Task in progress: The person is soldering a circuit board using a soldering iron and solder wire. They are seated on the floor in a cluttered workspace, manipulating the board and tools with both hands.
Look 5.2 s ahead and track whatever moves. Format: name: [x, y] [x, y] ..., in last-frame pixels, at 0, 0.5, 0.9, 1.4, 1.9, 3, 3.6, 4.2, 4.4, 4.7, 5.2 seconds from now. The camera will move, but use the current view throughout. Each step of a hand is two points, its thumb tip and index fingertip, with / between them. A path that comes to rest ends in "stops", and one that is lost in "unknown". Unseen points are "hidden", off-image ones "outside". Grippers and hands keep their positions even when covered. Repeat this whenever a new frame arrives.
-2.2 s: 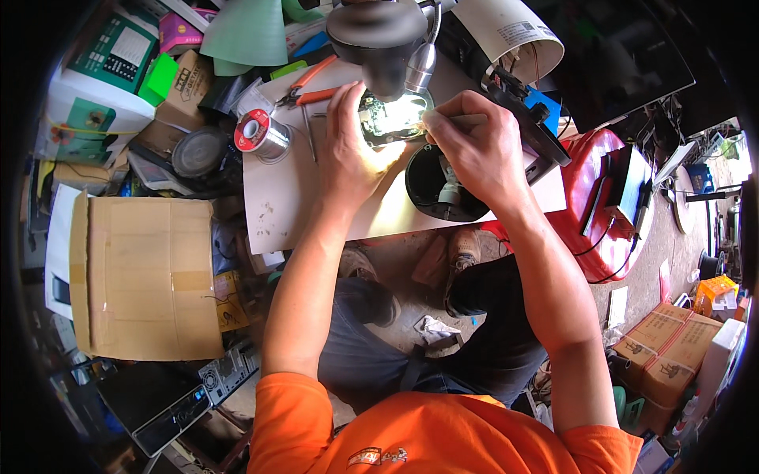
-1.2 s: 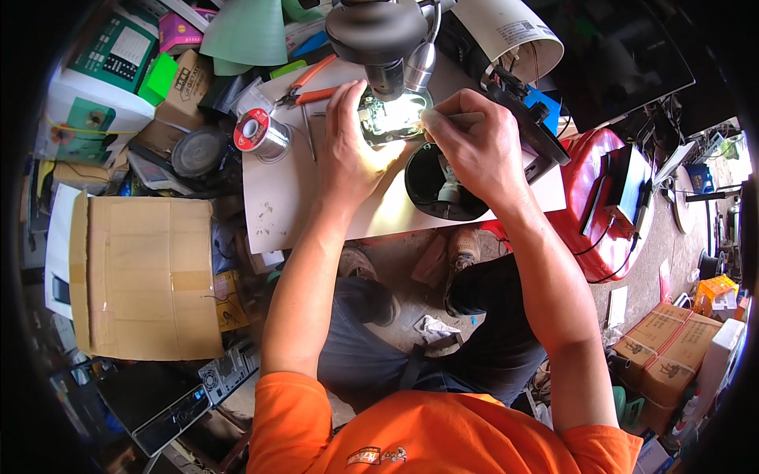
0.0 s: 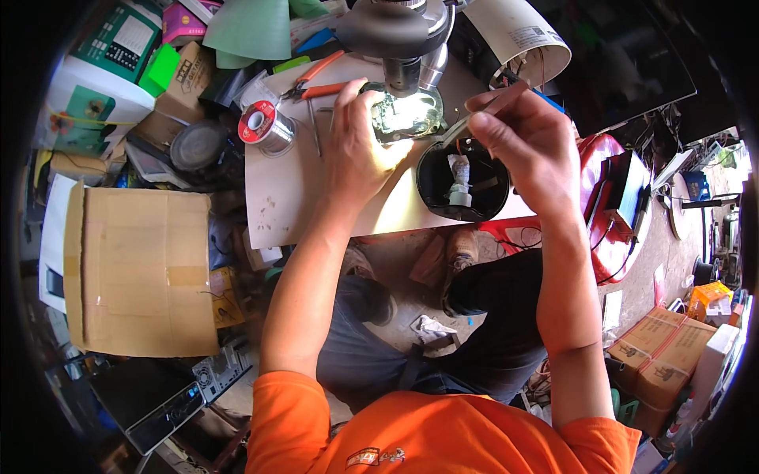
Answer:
metal tweezers: [478, 115] [511, 92] [488, 114] [455, 100] [447, 100] [485, 116] [525, 98] [504, 100] [500, 101] stops
right hand: [470, 117]/[471, 103] [550, 100]/[508, 72] [450, 125]/[445, 114] [423, 117]/[434, 107] [416, 119]/[428, 110] [476, 121]/[495, 68] [514, 96]/[500, 85] [498, 93]/[483, 90] [492, 94]/[478, 94] stops

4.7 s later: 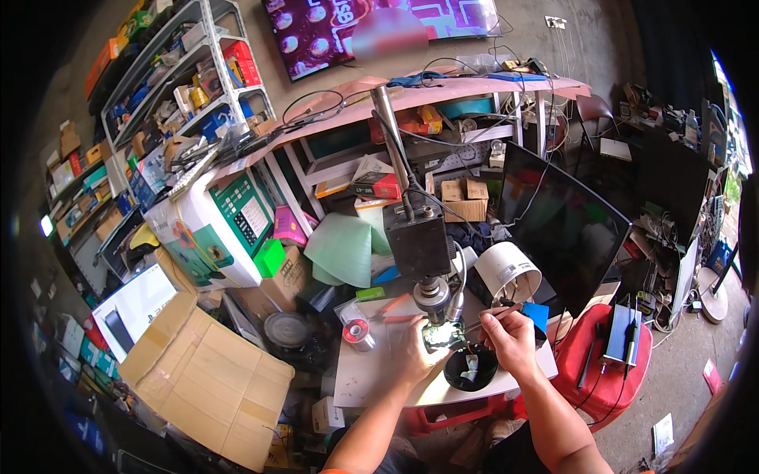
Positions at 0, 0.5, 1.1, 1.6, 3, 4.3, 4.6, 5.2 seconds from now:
metal tweezers: [491, 318] [490, 319] [483, 333] [475, 326] [465, 333] stops
right hand: [484, 316]/[479, 318] [484, 317]/[479, 320] [468, 339]/[472, 327] [462, 333]/[466, 326] [460, 337]/[461, 333] stops

